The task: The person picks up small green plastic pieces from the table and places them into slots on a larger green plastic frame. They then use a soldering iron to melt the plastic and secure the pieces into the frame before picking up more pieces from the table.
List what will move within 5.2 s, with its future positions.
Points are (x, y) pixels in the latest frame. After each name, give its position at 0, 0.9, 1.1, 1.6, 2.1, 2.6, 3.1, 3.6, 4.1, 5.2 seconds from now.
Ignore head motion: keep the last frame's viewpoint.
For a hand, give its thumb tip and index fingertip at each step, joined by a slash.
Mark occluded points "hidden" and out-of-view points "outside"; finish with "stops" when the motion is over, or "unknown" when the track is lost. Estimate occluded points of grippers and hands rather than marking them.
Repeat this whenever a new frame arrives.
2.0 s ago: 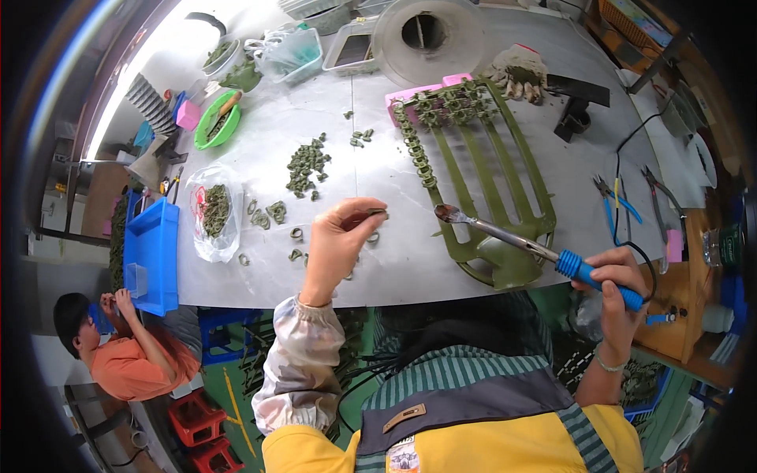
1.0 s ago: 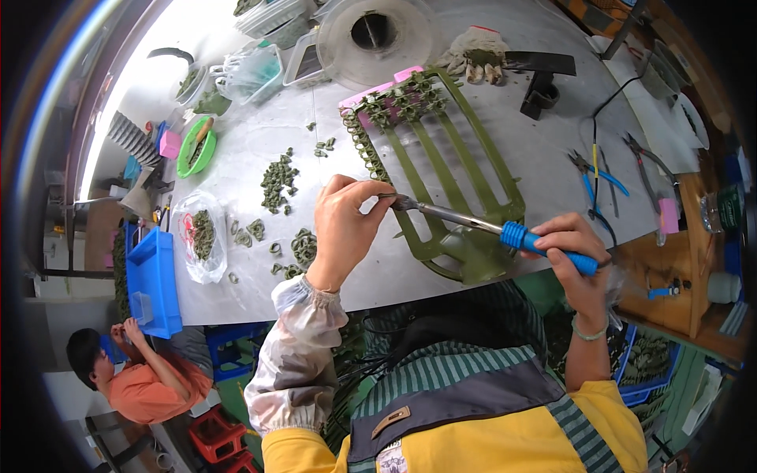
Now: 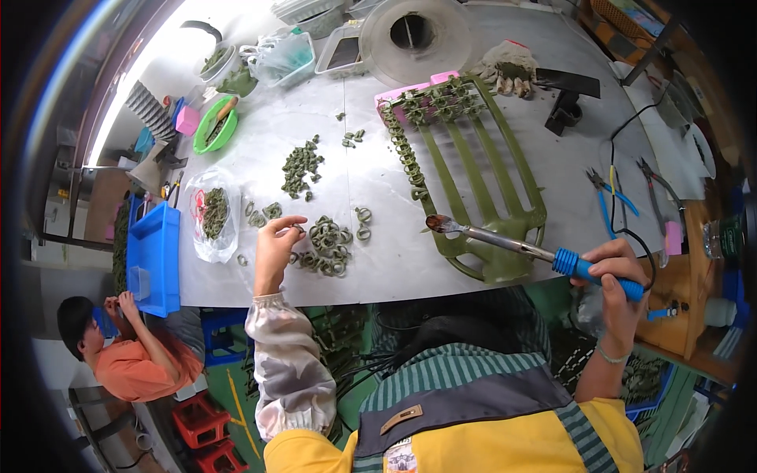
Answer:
blue-handled soldering iron: (539, 253) (532, 237) (534, 239) (545, 263) (549, 257) (541, 246) (558, 256) (578, 252) (584, 232) (573, 211)
small green plastic ring: (298, 228) (422, 204) (421, 204) (423, 207) (423, 207) hidden hidden hidden hidden hidden
small green plastic ring: (363, 214) (363, 214) (363, 214) (363, 214) (363, 213) (430, 218) stops
left hand: (299, 232)/(303, 220) (424, 209)/(430, 198) (423, 208)/(428, 198) (353, 219)/(360, 203) (367, 217)/(363, 209) (429, 222)/(435, 210) (423, 217)/(425, 202) (342, 234)/(341, 217) (364, 226)/(362, 220) (273, 222)/(271, 210)
right hand: (603, 276)/(592, 270) (582, 257)/(575, 249) (581, 257)/(576, 250) (608, 278)/(598, 275) (611, 275)/(602, 269) (593, 259)/(586, 253) (618, 270)/(609, 264) (648, 270)/(634, 266) (648, 251)/(636, 246) (648, 235)/(635, 232)

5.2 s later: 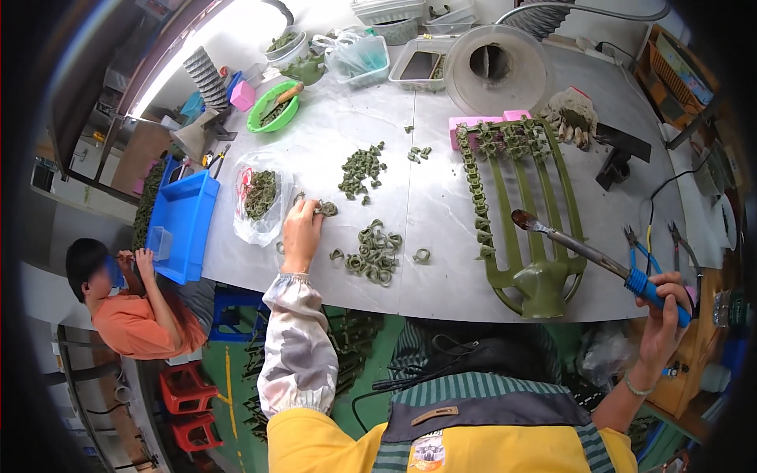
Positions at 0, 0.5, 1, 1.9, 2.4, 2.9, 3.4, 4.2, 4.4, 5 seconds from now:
blue-handled soldering iron: (610, 264) (609, 257) (591, 229) (576, 212) (585, 238) (591, 242) (591, 242) (580, 224) (579, 220) (587, 246)
small green plastic ring: (300, 197) (320, 221) (484, 165) (491, 159) hidden hidden hidden hidden hidden hidden
small green plastic ring: hidden hidden hidden hidden hidden (301, 191) (366, 172) (496, 169) (499, 171) hidden
left hand: (319, 217)/(319, 205) (319, 218)/(318, 216) (480, 168)/(479, 156) (492, 162)/(493, 154) (311, 194)/(313, 186) (296, 197)/(300, 186) (365, 178)/(365, 164) (493, 168)/(497, 159) (497, 169)/(499, 162) (350, 170)/(352, 158)
right hand: (669, 295)/(659, 291) (667, 286)/(656, 284) (638, 256)/(629, 251) (615, 238)/(608, 233) (644, 264)/(634, 263) (652, 273)/(642, 271) (645, 272)/(635, 268) (619, 250)/(613, 246) (615, 247)/(609, 240) (644, 275)/(633, 271)

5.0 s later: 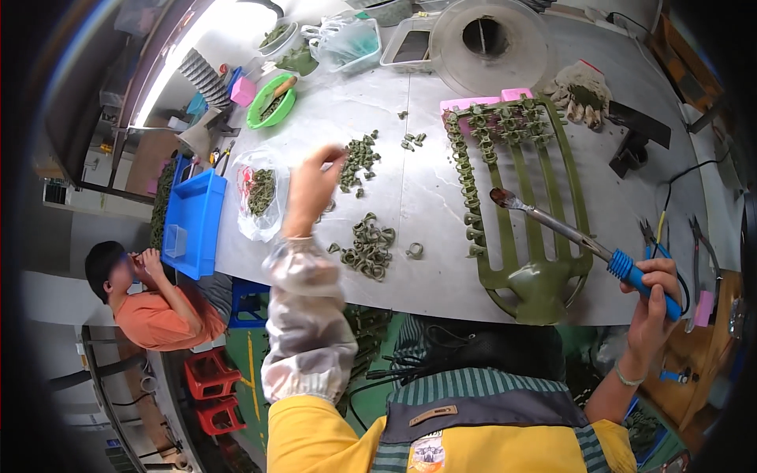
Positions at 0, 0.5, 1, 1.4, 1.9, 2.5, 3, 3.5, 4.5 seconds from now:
blue-handled soldering iron: (593, 246) (598, 253) (595, 243) (588, 230) (601, 249) (600, 259) (601, 256) (589, 238) (604, 265)
small green plastic ring: hidden (302, 211) (486, 176) (499, 172) (500, 168) hidden hidden hidden hidden
small green plastic ring: hidden hidden hidden hidden hidden (325, 207) (455, 190) (497, 177) hidden
left hand: (343, 162)/(344, 150) (294, 206)/(299, 203) (483, 176)/(488, 167) (495, 167)/(500, 163) (492, 163)/(498, 143) (337, 217)/(328, 205) (457, 198)/(460, 182) (493, 179)/(499, 168) (333, 212)/(331, 198)
right hand: (655, 286)/(643, 279) (658, 291)/(648, 286) (644, 278)/(635, 271) (630, 261)/(624, 255) (657, 284)/(648, 281) (663, 296)/(652, 293) (654, 293)/(645, 286) (632, 267)/(626, 261) (662, 302)/(653, 295)

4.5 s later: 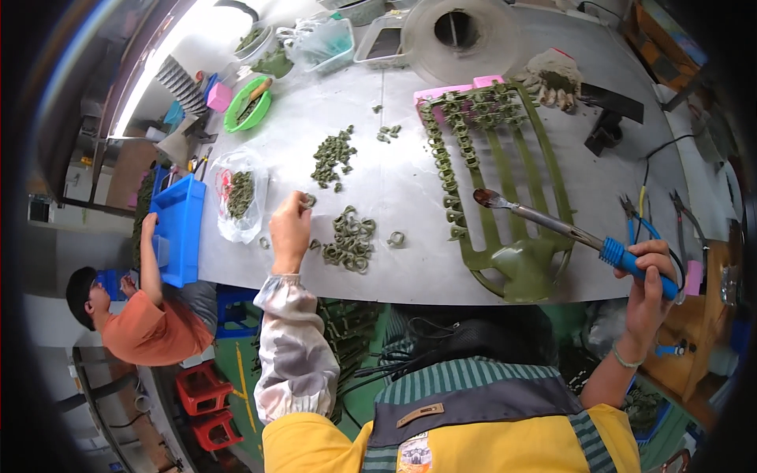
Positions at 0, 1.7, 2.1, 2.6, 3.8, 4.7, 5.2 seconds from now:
blue-handled soldering iron: (584, 238) (589, 242) (597, 232) (586, 194) (598, 219) (600, 226) (594, 208)
small green plastic ring: (265, 244) (267, 239) (321, 187) (497, 131) hidden hidden hidden
small green plastic ring: hidden hidden hidden hidden (292, 201) (307, 192) (491, 139)
left hand: (309, 212)/(306, 199) (263, 247)/(268, 232) (319, 188)/(318, 180) (484, 135)/(485, 125) (297, 210)/(292, 196) (315, 198)/(311, 181) (488, 143)/(490, 131)
right hand: (648, 267)/(638, 262) (654, 267)/(644, 266) (656, 266)/(646, 260) (633, 225)/(626, 218) (660, 252)/(649, 249) (663, 260)/(652, 255) (643, 239)/(636, 235)

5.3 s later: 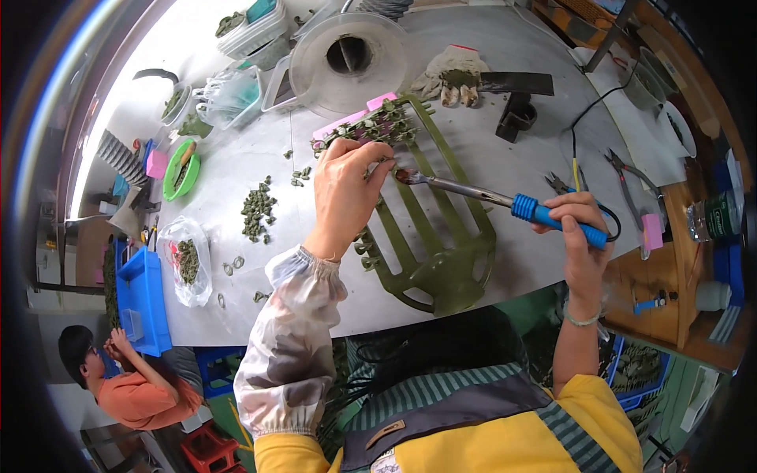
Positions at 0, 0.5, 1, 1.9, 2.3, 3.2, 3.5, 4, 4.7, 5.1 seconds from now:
blue-handled soldering iron: (502, 200) (498, 201) (516, 215) (504, 209) (498, 203) (527, 223) (525, 222) (508, 211) (533, 222) (530, 225)
small green plastic ring: (228, 268) (225, 261) (224, 256) (383, 175) (401, 170) hidden hidden hidden hidden hidden
small green plastic ring: (238, 263) (238, 263) (238, 263) (238, 263) (238, 263) (224, 270) (286, 220) (408, 185) hidden hidden
left hand: (390, 165)/(388, 155) (385, 168)/(385, 154) (234, 254)/(229, 260) (390, 174)/(386, 166) (397, 171)/(396, 161) (231, 266)/(223, 264) (296, 216)/(293, 198) (397, 180)/(398, 168) (258, 225)/(255, 217) (219, 295)/(218, 291)
right hand: (563, 217)/(554, 214) (559, 214)/(554, 214) (589, 231)/(580, 230) (566, 225)/(557, 222) (554, 218)/(547, 214) (604, 237)/(594, 236) (595, 240)/(583, 235) (567, 223)/(557, 220) (608, 236)/(599, 236) (607, 239)/(598, 237)

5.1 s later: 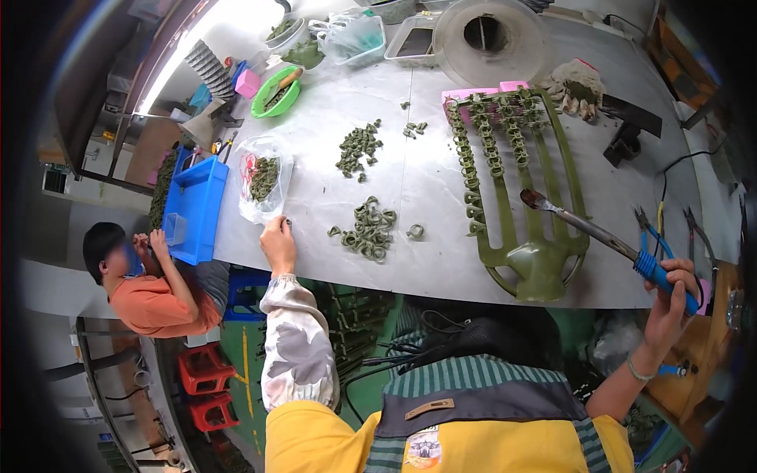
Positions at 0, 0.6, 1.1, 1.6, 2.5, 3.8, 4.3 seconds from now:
blue-handled soldering iron: (619, 246) (622, 248) (619, 239) (613, 231) (617, 261) (589, 233) (612, 260)
small green plastic ring: (415, 232) (415, 232) hidden hidden (415, 225) (502, 185) (500, 186)
small green plastic ring: (287, 221) (334, 183) (540, 171) (539, 173) hidden hidden hidden
left hand: (285, 221)/(284, 218) (329, 184)/(331, 176) (520, 172)/(525, 160) (525, 176)/(527, 165) (413, 240)/(421, 225) (499, 188)/(504, 180) (412, 187)/(408, 182)
right hand: (677, 281)/(669, 278) (676, 284)/(666, 278) (663, 269)/(656, 264) (655, 259)/(649, 254) (673, 297)/(664, 290) (632, 258)/(627, 255) (668, 291)/(657, 289)

